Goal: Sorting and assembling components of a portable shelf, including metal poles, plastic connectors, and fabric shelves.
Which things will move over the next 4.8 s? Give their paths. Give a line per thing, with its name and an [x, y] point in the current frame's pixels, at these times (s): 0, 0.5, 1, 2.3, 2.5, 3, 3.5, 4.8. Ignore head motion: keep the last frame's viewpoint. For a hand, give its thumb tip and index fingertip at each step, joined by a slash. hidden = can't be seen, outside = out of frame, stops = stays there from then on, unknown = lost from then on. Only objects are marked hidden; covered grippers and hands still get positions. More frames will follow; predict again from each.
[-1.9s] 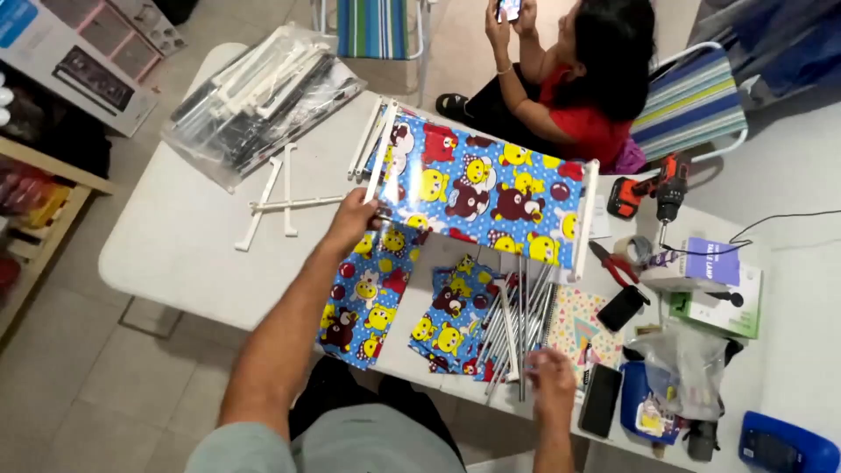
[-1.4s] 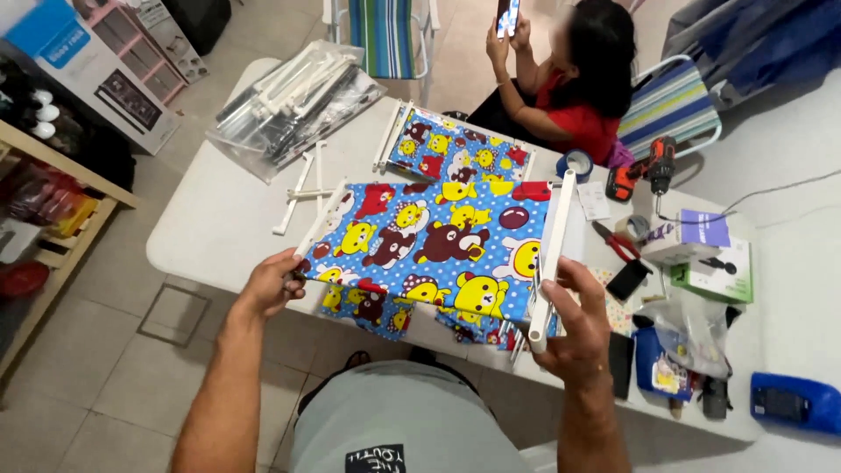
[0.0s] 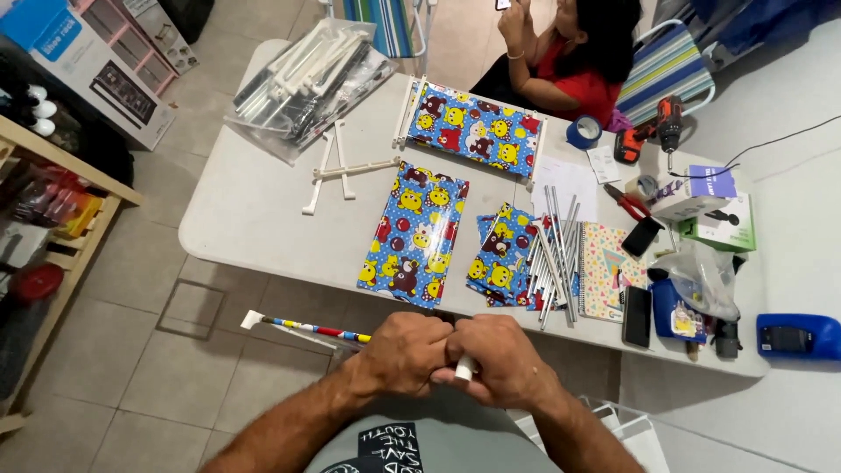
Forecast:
blue cartoon-print fabric shelf: [322, 334] [411, 316] [390, 344] [297, 321] [298, 316] [301, 321] [309, 305] [314, 296]
white plastic connector bar: [465, 367] [431, 284] [439, 314] [453, 333] [454, 336] [466, 355] [470, 359] [489, 366]
white plastic connector bar: [282, 331] [262, 336] hidden [261, 318] [260, 307] [232, 297] [270, 281] [271, 278]
left hand: [455, 378]/[443, 358] [401, 280]/[381, 292] [427, 267]/[414, 225] [443, 347]/[431, 346] [436, 349]/[434, 347] [448, 366]/[440, 363] [459, 370]/[440, 358] [470, 376]/[464, 359]
right hand: [438, 375]/[461, 362] [463, 349]/[461, 281] [416, 363]/[424, 355] [423, 350]/[444, 328] [421, 355]/[449, 335] [426, 371]/[466, 355] [438, 373]/[463, 353] [439, 377]/[481, 369]

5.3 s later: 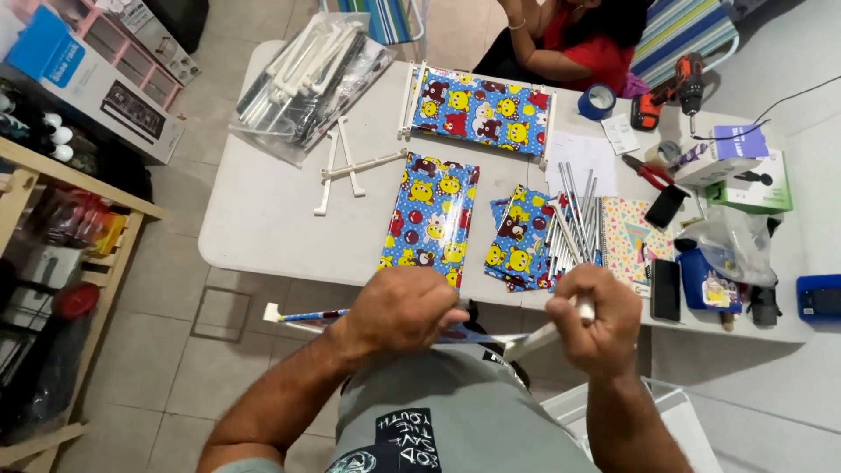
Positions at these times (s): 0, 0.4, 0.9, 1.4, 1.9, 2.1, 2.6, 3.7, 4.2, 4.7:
blue cartoon-print fabric shelf: [328, 317] [353, 245] [383, 232] [377, 218] [332, 173] [332, 186] [299, 251] [379, 222] [430, 217] [431, 222]
white plastic connector bar: [547, 332] [616, 221] [438, 229] [346, 178] [347, 161] stops
white plastic connector bar: [292, 322] [304, 327] [339, 286] [325, 276] [157, 231] [191, 226] [200, 231] outside outside [229, 175]
silver metal pole: hidden hidden hidden hidden hidden hidden hidden [168, 226] [178, 228] [332, 231]
silver metal pole: hidden hidden hidden hidden hidden hidden hidden [201, 94] [116, 70] [364, 115]
left hand: [466, 318]/[446, 309] [317, 259]/[310, 268] [332, 260]/[327, 271] [295, 259]/[300, 289] [295, 197]/[291, 214] [304, 214]/[303, 223] [268, 260]/[294, 258] outside outside [218, 174]/[240, 178]
right hand: [546, 296]/[559, 305] [702, 238]/[711, 263] [448, 263]/[449, 244] [361, 210]/[363, 200] [393, 217]/[400, 188] [331, 243]/[328, 238] [345, 268]/[333, 271] [456, 235]/[452, 234] [434, 278]/[434, 278] [411, 240]/[422, 232]

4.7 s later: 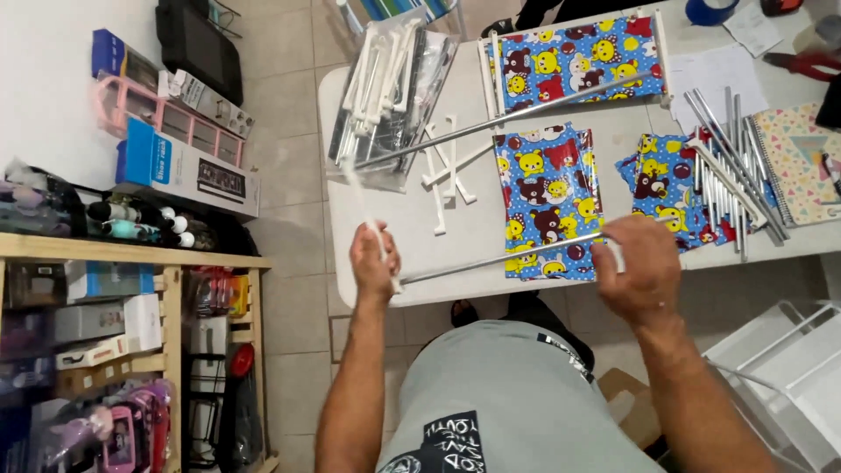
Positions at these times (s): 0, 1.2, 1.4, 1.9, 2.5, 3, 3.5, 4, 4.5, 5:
white plastic connector bar: [372, 226] [502, 172] [496, 163] [572, 143] [473, 167] [546, 201] [609, 202] [580, 214] [573, 282] [552, 244]
silver metal pole: [506, 258] [657, 270] [628, 259] [735, 237] [772, 150] outside outside hidden hidden hidden
silver metal pole: [499, 121] [646, 121] [676, 136] [722, 108] [596, 93] [698, 171] [749, 232] [741, 207] [748, 174] [718, 152]
left hand: [363, 230]/[381, 226] [503, 199]/[507, 224] [510, 188]/[504, 210] [616, 160]/[600, 186] [540, 180]/[557, 205] [605, 214]/[602, 243] [711, 196]/[677, 167] [657, 153]/[644, 159] [598, 189]/[600, 183] [596, 240]/[586, 237]
right hand: [591, 240]/[601, 229] [566, 259]/[582, 263] [617, 254]/[626, 277] [721, 244]/[730, 255] [795, 213]/[794, 215] outside [768, 224]/[755, 241] [763, 204]/[775, 214] [781, 198]/[778, 184] [691, 233]/[676, 226]

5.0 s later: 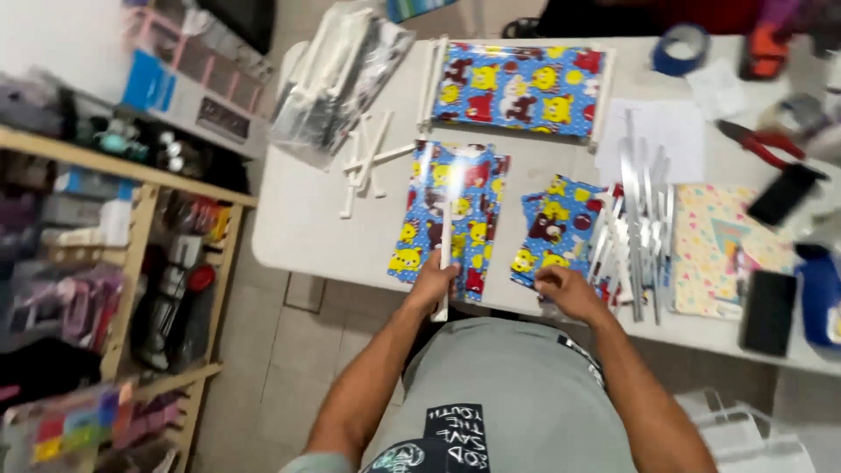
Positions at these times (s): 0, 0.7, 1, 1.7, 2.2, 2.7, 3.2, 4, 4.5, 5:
white plastic connector bar: [444, 256] [340, 152] stops
blue cartoon-print fabric shelf: [518, 89] [518, 89] [516, 86] [527, 127] [426, 268] [281, 358] [232, 389] [199, 368] [240, 380] [244, 403]
white plastic connector bar: [602, 99] [602, 99] [605, 95] [642, 144] [552, 275] [392, 325] [360, 358] [341, 370] [303, 313] [300, 333]
white plastic connector bar: [435, 81] [435, 81] [437, 73] [426, 103] [312, 256] [206, 373] [151, 409] [112, 385] [132, 433] [133, 439]
left hand: [454, 263]/[453, 258] [395, 161]/[394, 151] [432, 99]/[430, 100] [416, 125]/[417, 122] [325, 280]/[322, 266] [320, 383]/[321, 371] [263, 414]/[261, 410] [204, 440]/[219, 427] [142, 355]/[155, 348] [235, 347]/[239, 330]
right hand: [539, 284]/[536, 273] [524, 291]/[528, 288] [529, 332]/[535, 334] [599, 305]/[606, 307] [518, 244]/[539, 198] [322, 396]/[311, 343] [268, 416]/[281, 392] [237, 421]/[253, 414] [262, 421]/[241, 344] outside/[209, 431]

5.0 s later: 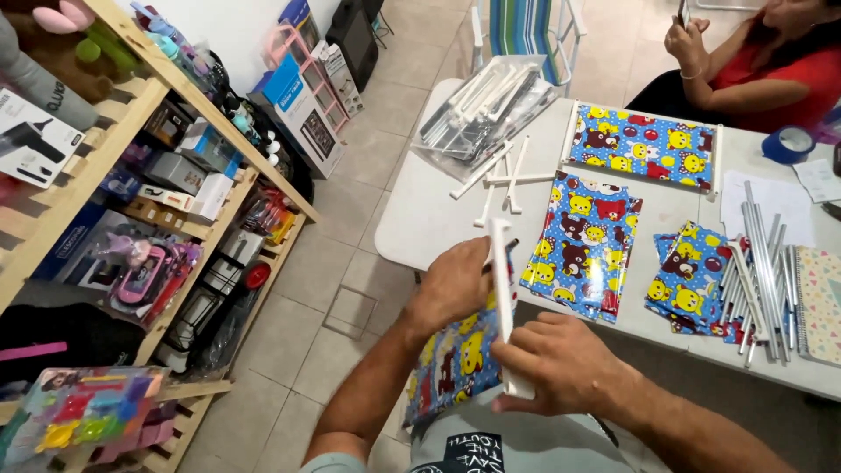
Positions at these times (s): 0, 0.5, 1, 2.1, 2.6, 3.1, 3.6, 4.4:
blue cartoon-print fabric shelf: [456, 361] [416, 363] [421, 339] [464, 364] [465, 335] [608, 295] [584, 280] [606, 222]
white plastic connector bar: [505, 305] [533, 340] [538, 393] [509, 175] stops
white plastic connector bar: [384, 362] [390, 365] [373, 321] [334, 401] [457, 346] [447, 292] [369, 269] [335, 305]
silver metal pole: hidden hidden hidden hidden hidden [613, 332] [446, 330] [472, 274]
silver metal pole: hidden hidden hidden hidden hidden [625, 263] [450, 213] [394, 182]
left hand: [505, 285]/[496, 274] [520, 341]/[518, 337] [530, 371]/[516, 370] [449, 348]/[443, 350] [433, 315]/[442, 288] [396, 279]/[440, 275] [367, 243]/[383, 254] [317, 286]/[333, 282]
right hand: [488, 408]/[498, 357] [499, 354]/[537, 324] [529, 387]/[519, 372] [508, 230]/[511, 197] [518, 333]/[512, 336] [736, 304]/[734, 300] [702, 261]/[695, 260] [599, 229]/[591, 227]

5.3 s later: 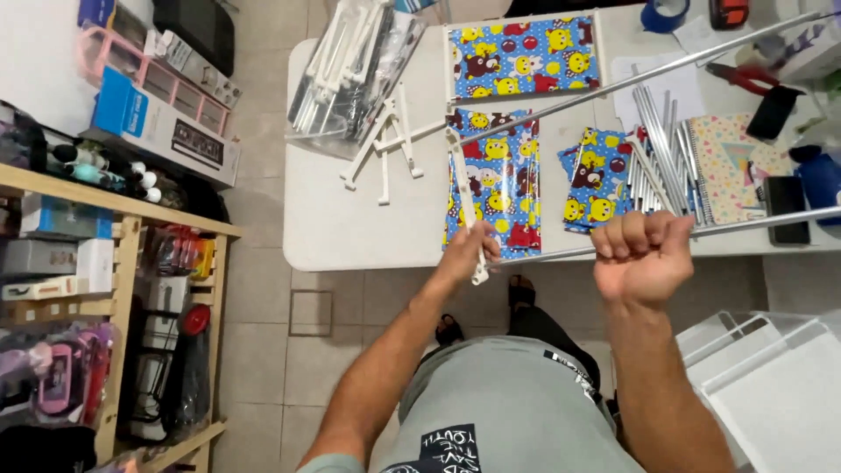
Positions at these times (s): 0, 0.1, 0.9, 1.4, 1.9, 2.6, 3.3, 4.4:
white plastic connector bar: [467, 204] [481, 210] [596, 147] [495, 183] [565, 181] [634, 200] [564, 165] [564, 220]
silver metal pole: [664, 236] [685, 229] [802, 93] [687, 162] hidden hidden hidden hidden
silver metal pole: [637, 79] [632, 75] [639, 17] [579, 78] [653, 136] [677, 239] [658, 221] [660, 176]
left hand: [475, 217]/[490, 230] [494, 226]/[508, 249] [611, 163]/[627, 183] [511, 199]/[523, 227] [568, 216]/[557, 234] [651, 197]/[650, 183] [571, 164]/[569, 160] [570, 230]/[559, 226]
right hand: [693, 218]/[653, 245] [724, 209]/[677, 237] [791, 110]/[743, 140] [704, 175]/[700, 181] [840, 97]/[823, 95] [686, 231]/[706, 266] [646, 223]/[666, 235] [642, 225]/[643, 217]

